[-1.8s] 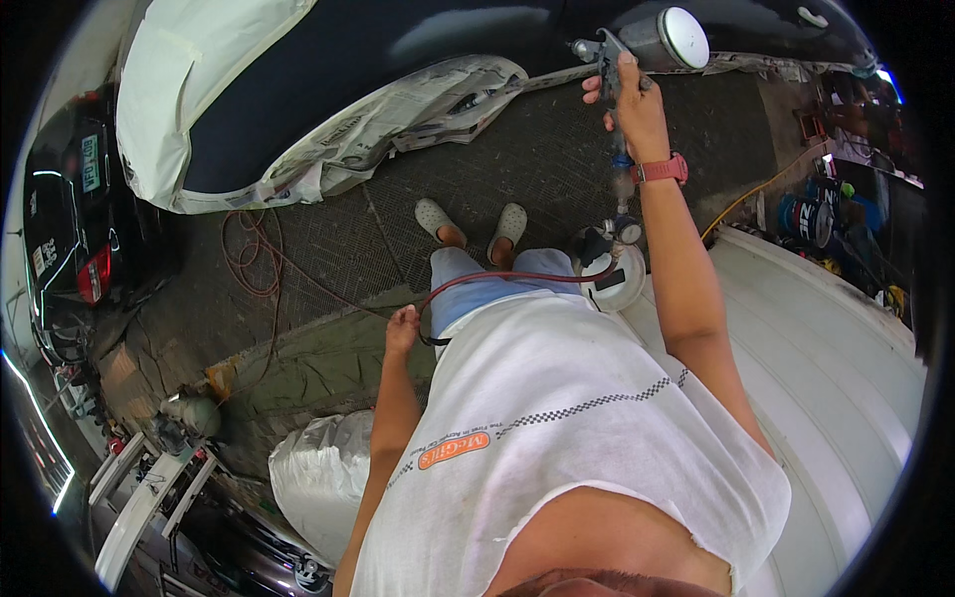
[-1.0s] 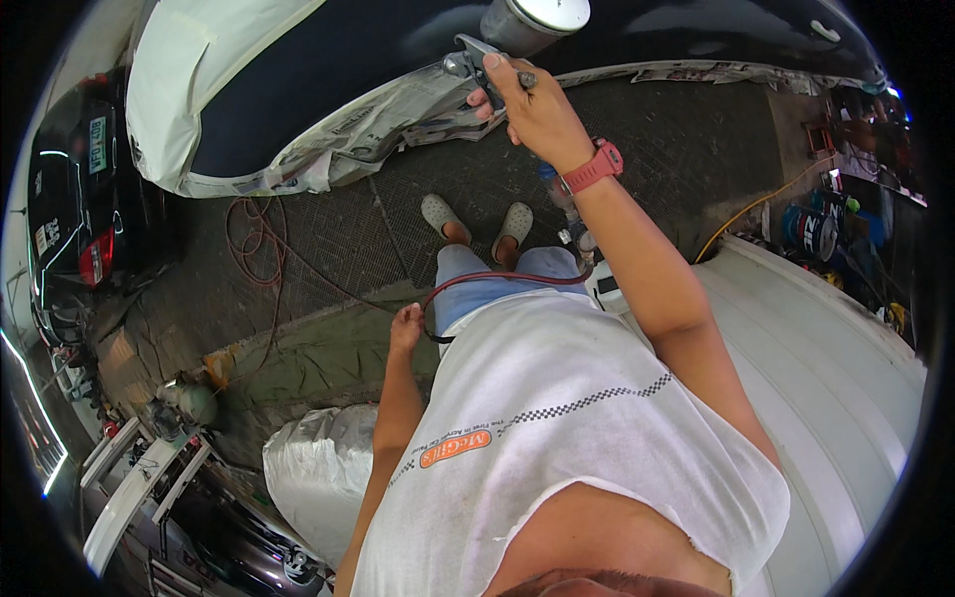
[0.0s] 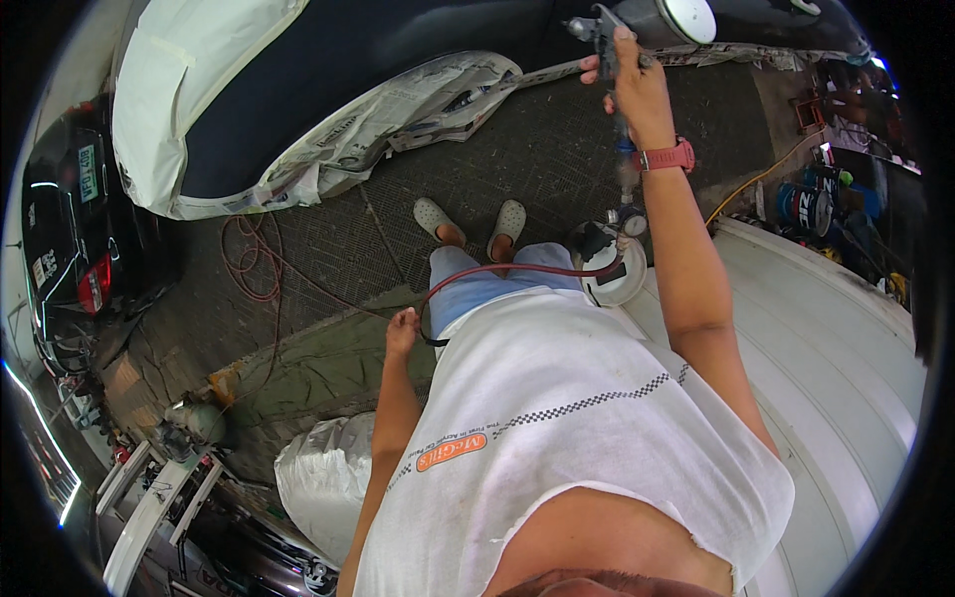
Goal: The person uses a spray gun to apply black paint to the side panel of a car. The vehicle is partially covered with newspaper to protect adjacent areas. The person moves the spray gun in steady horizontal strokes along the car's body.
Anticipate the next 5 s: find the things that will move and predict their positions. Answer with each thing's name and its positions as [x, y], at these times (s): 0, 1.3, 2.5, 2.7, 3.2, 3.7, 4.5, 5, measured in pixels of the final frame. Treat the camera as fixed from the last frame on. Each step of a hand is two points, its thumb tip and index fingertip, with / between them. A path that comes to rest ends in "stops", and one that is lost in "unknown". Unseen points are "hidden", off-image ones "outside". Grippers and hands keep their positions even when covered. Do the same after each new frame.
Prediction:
spray gun with white-lidded metal cup: [634, 24] [637, 17] [584, 20] [633, 23] [593, 44] [520, 63] [624, 69] [571, 73]
red air hose: [422, 301] [422, 301] [422, 303] [420, 301] [418, 302] [417, 296] [418, 289] [421, 277]
left hand: [411, 307]/[413, 311] [410, 303]/[413, 308] [411, 307]/[414, 312] [409, 304]/[411, 308] [407, 303]/[408, 307] [405, 301]/[405, 306] [395, 295]/[394, 298] [398, 286]/[396, 291]
right hand: [618, 32]/[592, 50] [625, 23]/[592, 36] [572, 28]/[545, 45] [620, 31]/[588, 45] [579, 60]/[555, 76] [508, 91]/[494, 104] [608, 78]/[584, 82] [558, 96]/[542, 99]

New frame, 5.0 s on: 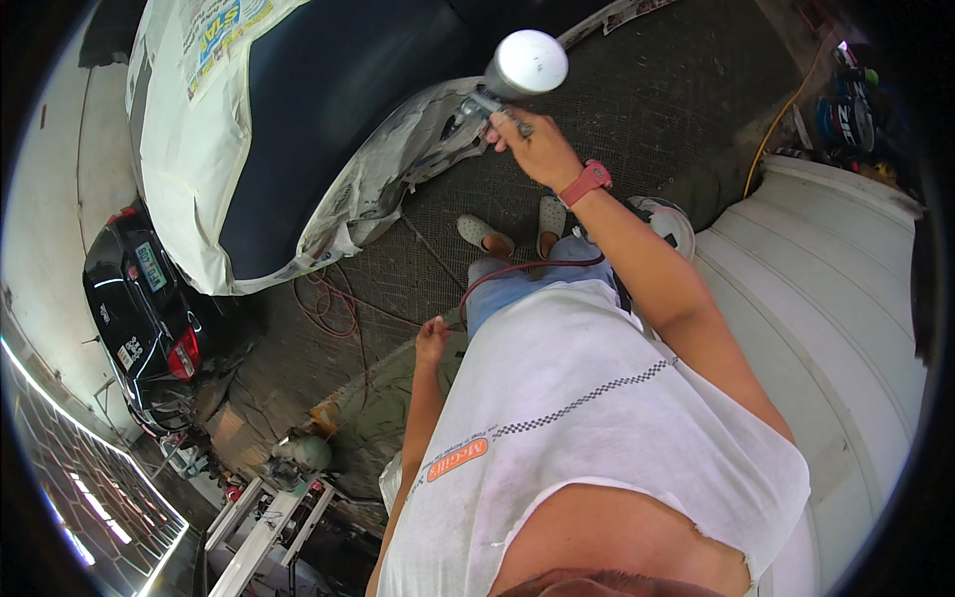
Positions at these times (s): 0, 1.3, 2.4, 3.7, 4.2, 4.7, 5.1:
spray gun with white-lidded metal cup: [504, 85] outside hidden hidden hidden hidden hidden
red air hose: [461, 301] [566, 138] [778, 61] [769, 60] [755, 51] [740, 43] [763, 48]
left hand: [440, 315]/[442, 318] [518, 121]/[514, 130] [663, 197]/[658, 209] [667, 185]/[665, 198] [645, 212]/[648, 226] [674, 192]/[669, 213] [680, 190]/[676, 207]
right hand: [495, 118]/[490, 121] outside unknown

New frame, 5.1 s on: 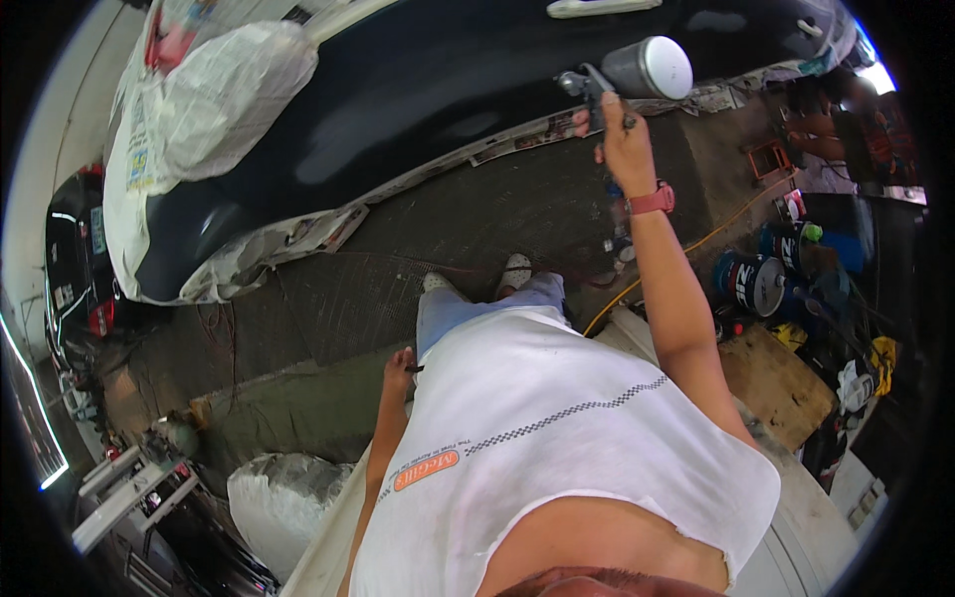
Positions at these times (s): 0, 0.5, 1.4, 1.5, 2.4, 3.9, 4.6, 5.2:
spray gun with white-lidded metal cup: [621, 76] [379, 119] [428, 166] [393, 177] [388, 207] [581, 154] [362, 228] [341, 224]
red air hose: [445, 266] [343, 299] [302, 291] [309, 292] [313, 282] [407, 279] [334, 275] [317, 274]
left hand: [410, 349]/[412, 358] [399, 351]/[404, 358] [411, 281]/[418, 269] [414, 271]/[423, 257] [417, 276]/[426, 266] [445, 377]/[443, 375] [427, 424]/[434, 425] [418, 424]/[425, 424]
right hand: [605, 92]/[583, 102] [364, 153]/[371, 157] [406, 198]/[409, 185] [379, 213]/[383, 186] [371, 236]/[373, 207] [556, 171]/[556, 144] [353, 251]/[362, 243] [331, 248]/[341, 237]

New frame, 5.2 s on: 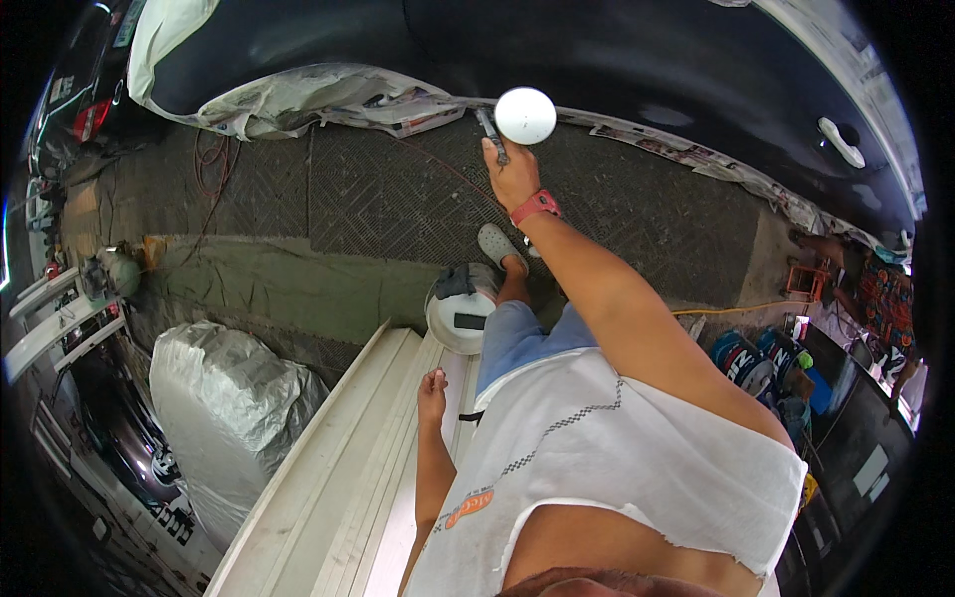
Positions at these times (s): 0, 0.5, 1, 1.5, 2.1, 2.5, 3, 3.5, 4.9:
spray gun with white-lidded metal cup: [510, 122] [564, 134] [734, 182] [780, 212] [685, 169] [770, 202] [809, 234] [782, 256] [763, 243]
red air hose: [442, 161] [492, 174] [577, 221] [616, 235] [627, 224] [636, 239] [645, 237] [699, 242] [755, 234]
left hand: [441, 372]/[441, 371] [453, 355]/[454, 356] [481, 340]/[479, 342] [493, 331]/[487, 330] [495, 354]/[487, 355] [498, 348]/[488, 349] [499, 341]/[488, 339] [587, 302]/[569, 279] [692, 140]/[713, 135]
right hand: [485, 142]/[494, 136] [543, 156]/[545, 149] [714, 190]/[719, 170] [760, 209]/[762, 195] [673, 188]/[666, 178] [756, 206]/[755, 192] [796, 226]/[793, 217] [768, 256]/[774, 241] [757, 252]/[757, 244]

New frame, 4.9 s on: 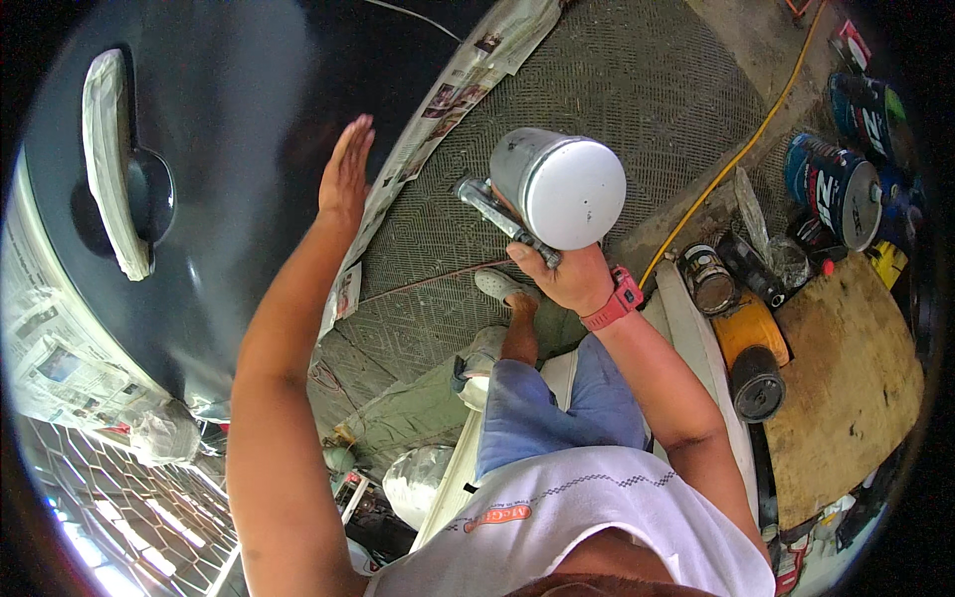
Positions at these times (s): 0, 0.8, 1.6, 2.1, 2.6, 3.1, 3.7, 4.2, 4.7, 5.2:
spray gun with white-lidded metal cup: [530, 190] [550, 180] [503, 46] [346, 225] [294, 302] [407, 73] [299, 191] [247, 338] [360, 54] [336, 38]
red air hose: [433, 279] [436, 273] [408, 376] [379, 414] [366, 418] [410, 387] [386, 420] [356, 450] [402, 409] [394, 414]
left hand: [368, 180]/[373, 130] [416, 106]/[426, 53] [495, 419]/[485, 405] [466, 415]/[464, 401] [483, 445]/[488, 440] [473, 421]/[473, 410] [485, 419]/[488, 410] [481, 417]/[487, 407] [479, 416]/[485, 407] [465, 407]/[471, 397]
right hand: [506, 252]/[513, 217] [522, 240]/[525, 204] [475, 126]/[468, 108] [347, 279]/[357, 249] [308, 340]/[311, 305] [391, 141]/[422, 144] [314, 250]/[346, 233] [272, 376]/[291, 352] [343, 140]/[398, 148] [329, 152]/[382, 153]

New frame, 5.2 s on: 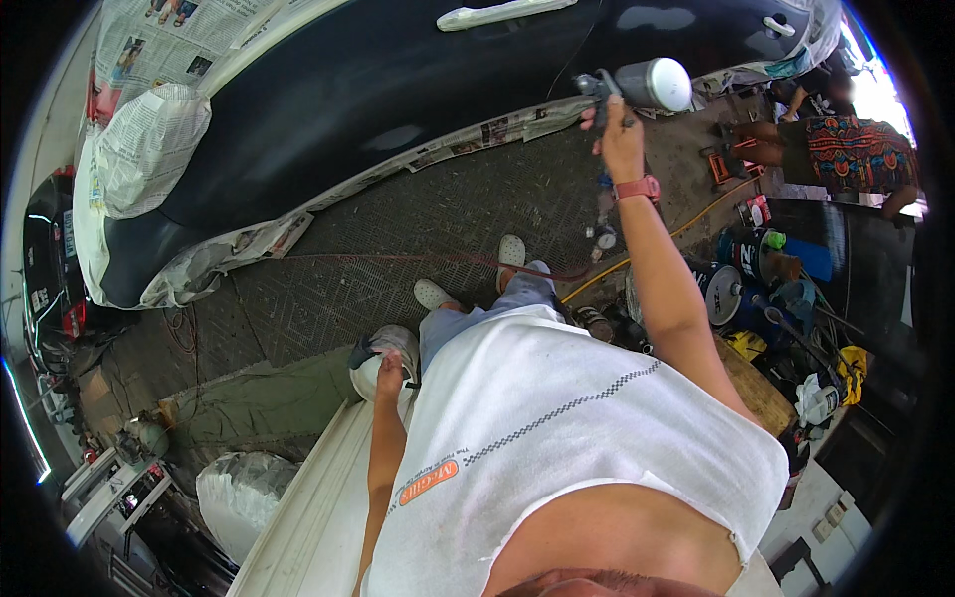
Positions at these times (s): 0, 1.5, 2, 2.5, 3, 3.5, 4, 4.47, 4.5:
spray gun with white-lidded metal cup: [630, 87] [652, 71] [602, 101] [581, 106] [567, 113] [399, 163] [281, 215] [336, 173] [350, 167]
red air hose: [430, 258] [449, 253] [433, 241] [423, 252] [411, 246] [334, 272] [273, 286] [291, 280] [295, 279]
left hand: [396, 351]/[395, 350] [400, 348]/[400, 349] [406, 355]/[403, 356] [405, 353]/[402, 354] [412, 365]/[408, 366] [367, 381]/[368, 381] [353, 407]/[358, 408] [359, 405]/[363, 405] [359, 402]/[363, 403]
right hand: [612, 97]/[591, 107] [643, 80]/[615, 82] [584, 116]/[568, 122] [564, 126]/[553, 129] [546, 129]/[539, 129] [385, 193]/[389, 175] [272, 242]/[279, 225] [325, 203]/[333, 190] [338, 198]/[345, 186]

